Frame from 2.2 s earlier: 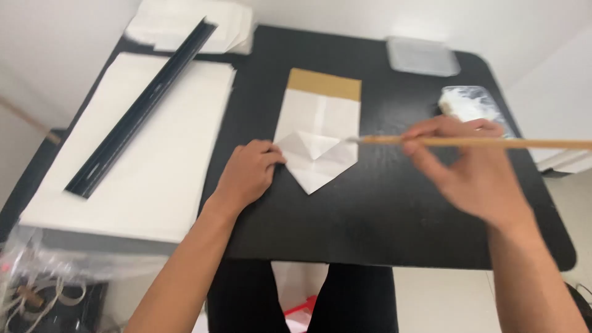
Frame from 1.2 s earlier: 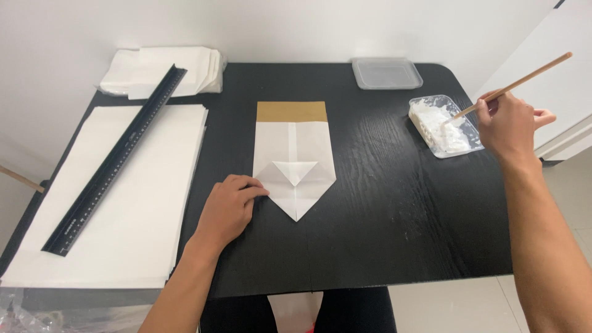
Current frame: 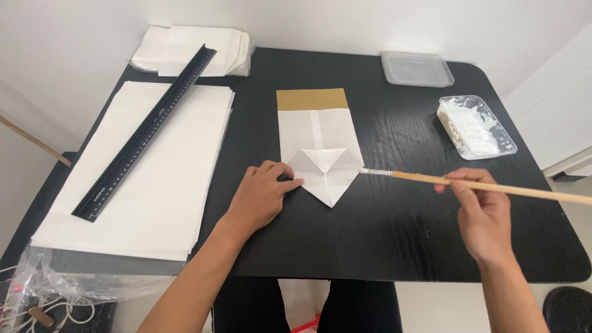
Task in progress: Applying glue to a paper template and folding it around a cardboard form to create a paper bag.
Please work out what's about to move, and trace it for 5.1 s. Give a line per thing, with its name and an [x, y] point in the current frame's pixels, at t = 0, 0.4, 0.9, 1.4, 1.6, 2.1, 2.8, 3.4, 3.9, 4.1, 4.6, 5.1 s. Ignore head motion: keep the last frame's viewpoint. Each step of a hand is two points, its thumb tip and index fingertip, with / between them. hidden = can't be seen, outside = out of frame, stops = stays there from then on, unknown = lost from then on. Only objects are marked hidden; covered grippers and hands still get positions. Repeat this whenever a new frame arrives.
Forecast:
long wooden glue brush: [474, 185] [452, 201] [451, 203] [451, 204] [451, 204] [452, 201] [448, 205] [399, 166] [377, 184] [381, 194] [394, 185] [381, 192]
left hand: [278, 185]/[300, 183] [282, 184]/[301, 185] [284, 183]/[303, 185] [286, 183]/[305, 186] [284, 182]/[306, 186] [285, 181]/[305, 187] [286, 182]/[304, 186] [265, 173]/[284, 174] [267, 172]/[283, 172] [267, 173]/[285, 174] stops
right hand: [457, 181]/[449, 178] [430, 199]/[425, 193] [425, 194]/[422, 195] [423, 196]/[419, 196] [421, 196]/[419, 195] [422, 191]/[420, 192] [415, 198]/[413, 198] [352, 171]/[351, 167] [336, 187]/[334, 183] [338, 196]/[336, 192] [344, 187]/[343, 185] [339, 192]/[338, 192]

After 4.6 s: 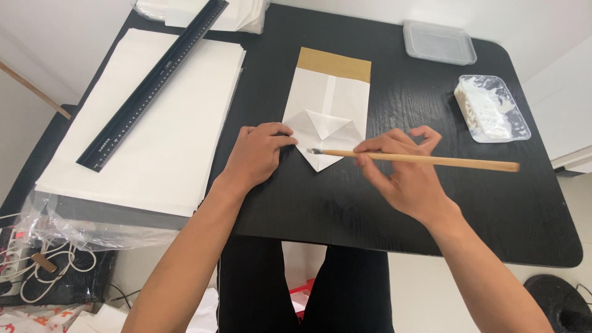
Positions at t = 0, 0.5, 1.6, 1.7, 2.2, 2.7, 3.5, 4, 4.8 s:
long wooden glue brush: [409, 158] [394, 164] [450, 185] [452, 183] [448, 187] [439, 197] [457, 194] [474, 195] [489, 213]
left hand: [277, 139]/[295, 144] [277, 139]/[294, 144] [283, 146]/[302, 156] [282, 146]/[303, 156] [284, 147]/[302, 157] [284, 146]/[303, 156] [287, 144]/[304, 150] unknown
right hand: [357, 157]/[356, 154] [351, 161]/[350, 161] [414, 172]/[407, 172] [415, 169]/[408, 169] [410, 174]/[406, 174] [403, 187]/[395, 184] [427, 178]/[420, 173] [451, 178]/[443, 175] [460, 197]/[450, 192]

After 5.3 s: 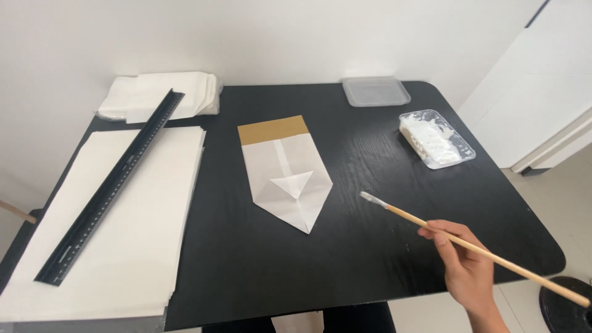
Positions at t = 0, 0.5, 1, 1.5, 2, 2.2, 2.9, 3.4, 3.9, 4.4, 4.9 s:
long wooden glue brush: [464, 243] [426, 238] [417, 238] [409, 242] [409, 244] [409, 248] [418, 242] [418, 220] [412, 229] [412, 236] [416, 238]
right hand: [436, 234]/[427, 224] [408, 231]/[401, 222] [393, 233]/[387, 230] [380, 237]/[378, 234] [381, 238]/[378, 236] [380, 241]/[378, 240] [383, 231]/[380, 231] [386, 218]/[384, 216] [373, 222]/[373, 220] [371, 230]/[370, 227] [375, 229]/[375, 226]

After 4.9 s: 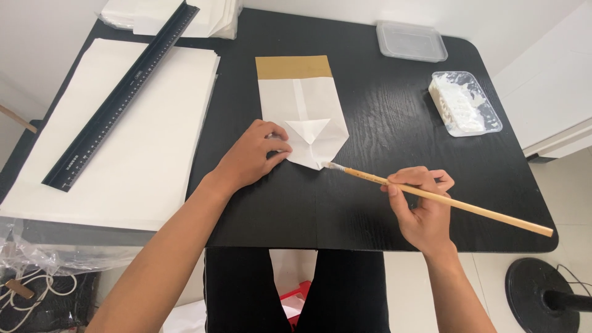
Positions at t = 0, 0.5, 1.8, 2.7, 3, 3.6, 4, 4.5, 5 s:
long wooden glue brush: [431, 196] [390, 188] [388, 194] [433, 205] [422, 198] [402, 206] [456, 198] [502, 131] [465, 136]
left hand: [288, 154]/[290, 152] [286, 153]/[285, 151] [286, 153]/[285, 151] [286, 153]/[285, 151] [285, 153]/[285, 151] [286, 153]/[285, 151] [286, 152]/[286, 152] [285, 149]/[287, 151] [283, 146]/[287, 135]
right hand: [390, 182]/[390, 179] [352, 178]/[349, 176] [350, 182]/[346, 181] [386, 189]/[382, 187] [380, 185]/[380, 184] [364, 195]/[363, 193] [421, 177]/[416, 176] [490, 124]/[483, 113] [518, 138]/[519, 111]

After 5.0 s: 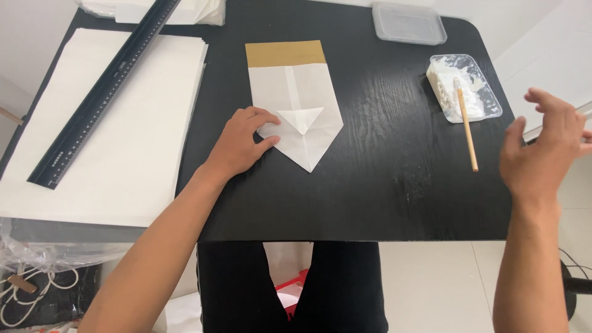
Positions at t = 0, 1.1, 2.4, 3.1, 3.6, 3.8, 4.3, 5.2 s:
white paper bag with brown strip: [293, 100] [293, 112] [292, 107] stops
left hand: [276, 138]/[280, 127] [278, 150]/[282, 132] [294, 163]/[305, 131] [302, 165]/[306, 144] [299, 158]/[303, 140] [293, 153]/[303, 140] [279, 148]/[303, 142] [278, 147]/[305, 137]
right hand: [518, 125]/[518, 96] [319, 188]/[322, 187] [311, 137]/[311, 137] [309, 139]/[309, 136] [316, 172]/[315, 156] [318, 181]/[325, 158] [303, 188]/[303, 163] [296, 186]/[294, 161]

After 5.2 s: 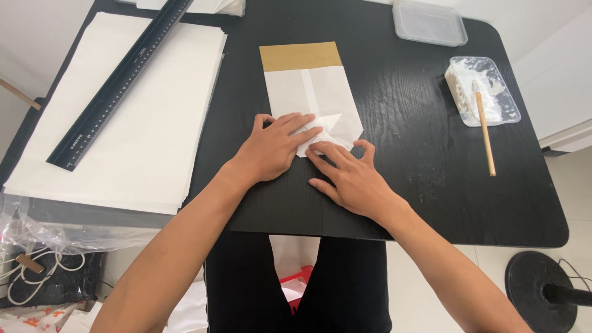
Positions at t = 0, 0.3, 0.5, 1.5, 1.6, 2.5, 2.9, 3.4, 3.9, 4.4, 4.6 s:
white paper bag with brown strip: [310, 100] [309, 101] [309, 101] [310, 99] [310, 99] [310, 96] [312, 106] [316, 120] [317, 125] [318, 180] [320, 192]
left hand: [294, 141]/[321, 132] [294, 141]/[321, 132] [294, 141]/[321, 132] [322, 164]/[321, 136] [323, 165]/[321, 136] [323, 135]/[321, 119] [320, 145]/[321, 132] [315, 161]/[320, 155] [321, 173]/[322, 162] [298, 244]/[306, 246] [299, 261]/[306, 259]
right hand: [310, 181]/[309, 156] [309, 183]/[307, 157] [310, 184]/[309, 155] [329, 182]/[338, 148] [334, 182]/[342, 148] [334, 138]/[333, 113] [336, 149]/[335, 135] [347, 175]/[338, 159] [348, 182]/[340, 167] [337, 251]/[341, 247] [355, 249]/[351, 256]

